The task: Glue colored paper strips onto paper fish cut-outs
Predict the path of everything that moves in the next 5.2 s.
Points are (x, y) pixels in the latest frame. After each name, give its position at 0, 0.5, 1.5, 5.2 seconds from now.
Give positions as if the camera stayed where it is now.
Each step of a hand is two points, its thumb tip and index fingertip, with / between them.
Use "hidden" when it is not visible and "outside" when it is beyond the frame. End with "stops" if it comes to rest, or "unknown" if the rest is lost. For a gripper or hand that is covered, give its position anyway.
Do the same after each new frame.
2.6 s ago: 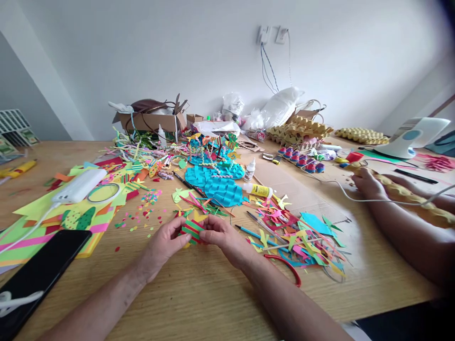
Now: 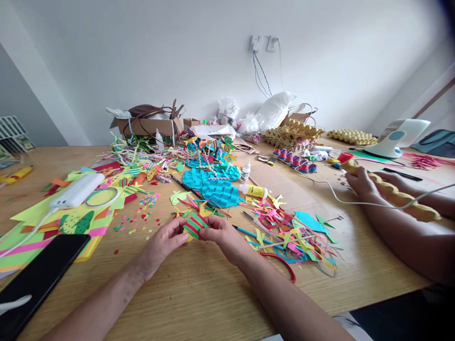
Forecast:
yellow paper fish with red and green stripes: (194, 226) (196, 225) (165, 193) hidden
left hand: (192, 234)/(198, 224) (191, 238)/(197, 227) (160, 197)/(160, 191) (146, 143)/(149, 146)
right hand: (200, 234)/(197, 229) (201, 233)/(198, 230) (203, 244)/(193, 241) (200, 247)/(191, 246)

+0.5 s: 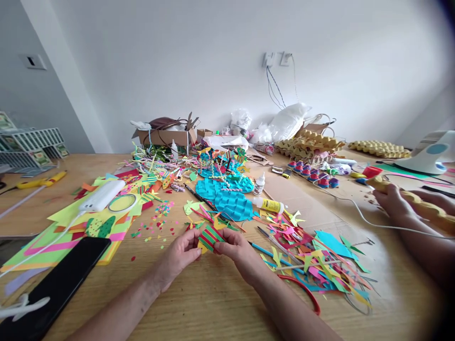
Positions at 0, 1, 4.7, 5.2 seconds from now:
yellow paper fish with red and green stripes: (209, 238) (180, 203) hidden (150, 193)
left hand: (205, 252)/(211, 241) (176, 207)/(177, 201) (165, 154)/(167, 157) (191, 214)/(189, 221)
right hand: (215, 248)/(212, 244) (216, 259)/(206, 255) (212, 262)/(203, 259) (211, 260)/(202, 258)

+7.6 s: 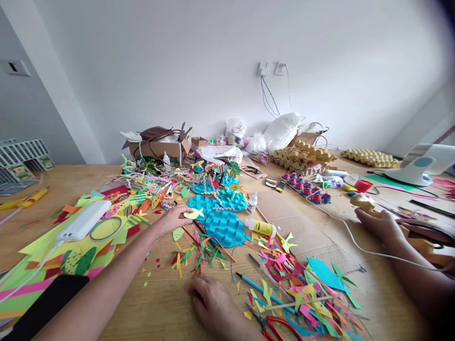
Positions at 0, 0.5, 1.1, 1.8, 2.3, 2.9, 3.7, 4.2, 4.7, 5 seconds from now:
light green paper fish: (192, 214) (188, 221) (172, 303) (176, 306) stops
left hand: (191, 219)/(194, 213) (183, 221)/(185, 216) (168, 296)/(177, 289) (176, 241)/(183, 237) (171, 234)/(181, 232) (170, 247)/(168, 256) (165, 275)/(170, 279) (166, 287)/(173, 289) (159, 289)/(167, 288) (165, 271)/(174, 268)
right hand: (198, 299)/(188, 299) (198, 299)/(188, 299) (205, 277)/(199, 275) (204, 286)/(195, 287) (202, 292)/(194, 296) (204, 289)/(193, 290) (270, 331)/(260, 329) (270, 316)/(262, 316) (234, 317)/(228, 321) (203, 317)/(200, 327)

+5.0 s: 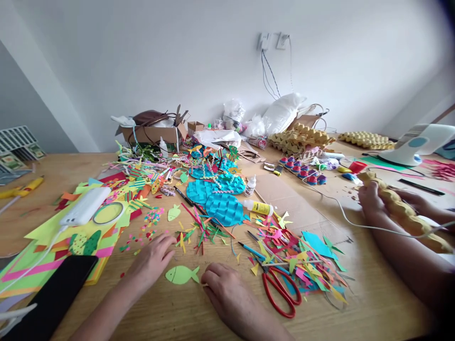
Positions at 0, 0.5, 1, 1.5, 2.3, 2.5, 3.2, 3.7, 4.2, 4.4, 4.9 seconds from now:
glue bottle with yellow label: (259, 207) (259, 207) (259, 207) (259, 207) (258, 203) (263, 200) (205, 266) (197, 259) (219, 239) (232, 229) (222, 229)
left hand: (170, 249)/(177, 246) (177, 236)/(188, 229) (170, 254)/(183, 246) (169, 255)/(181, 249) (177, 266)/(180, 271) (176, 267)/(181, 263) (208, 274)/(211, 253) (190, 251)/(195, 241) (191, 267)/(198, 257) (160, 288)/(172, 286) (170, 308)/(184, 279)
right hand: (207, 284)/(205, 292) (213, 267)/(209, 273) (216, 251)/(208, 245) (225, 239)/(218, 240) (257, 209)/(257, 204) (265, 207)/(262, 200) (207, 289)/(201, 262) (203, 297)/(212, 249) (220, 254)/(224, 235) (236, 237)/(235, 223) (223, 232)/(223, 220)

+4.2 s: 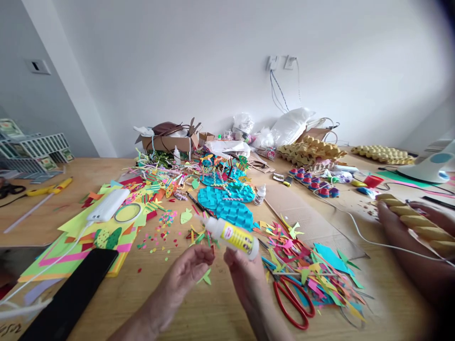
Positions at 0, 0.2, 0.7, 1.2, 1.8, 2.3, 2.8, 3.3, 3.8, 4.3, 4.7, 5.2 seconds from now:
glue bottle with yellow label: (235, 237) (246, 230) (236, 231) (226, 241) (207, 247) (205, 251) (201, 254) (201, 255) (199, 256) (198, 257) (200, 256) (201, 253)
left hand: (208, 262)/(213, 255) (176, 284)/(186, 284) (183, 307)/(196, 279) (178, 303)/(193, 280) (185, 285)/(194, 275) (185, 289)/(195, 276) (186, 290)/(195, 277) (186, 290)/(195, 278) (187, 289)/(195, 278) (187, 290)/(195, 278) (186, 289)/(195, 277) (188, 293)/(198, 278)
right hand: (236, 251)/(238, 236) (250, 237)/(248, 226) (237, 232)/(236, 222) (222, 243)/(222, 235) (198, 256)/(202, 242) (195, 261)/(201, 246) (193, 262)/(197, 246) (192, 263)/(196, 247) (192, 264)/(196, 252) (190, 264)/(194, 249) stops

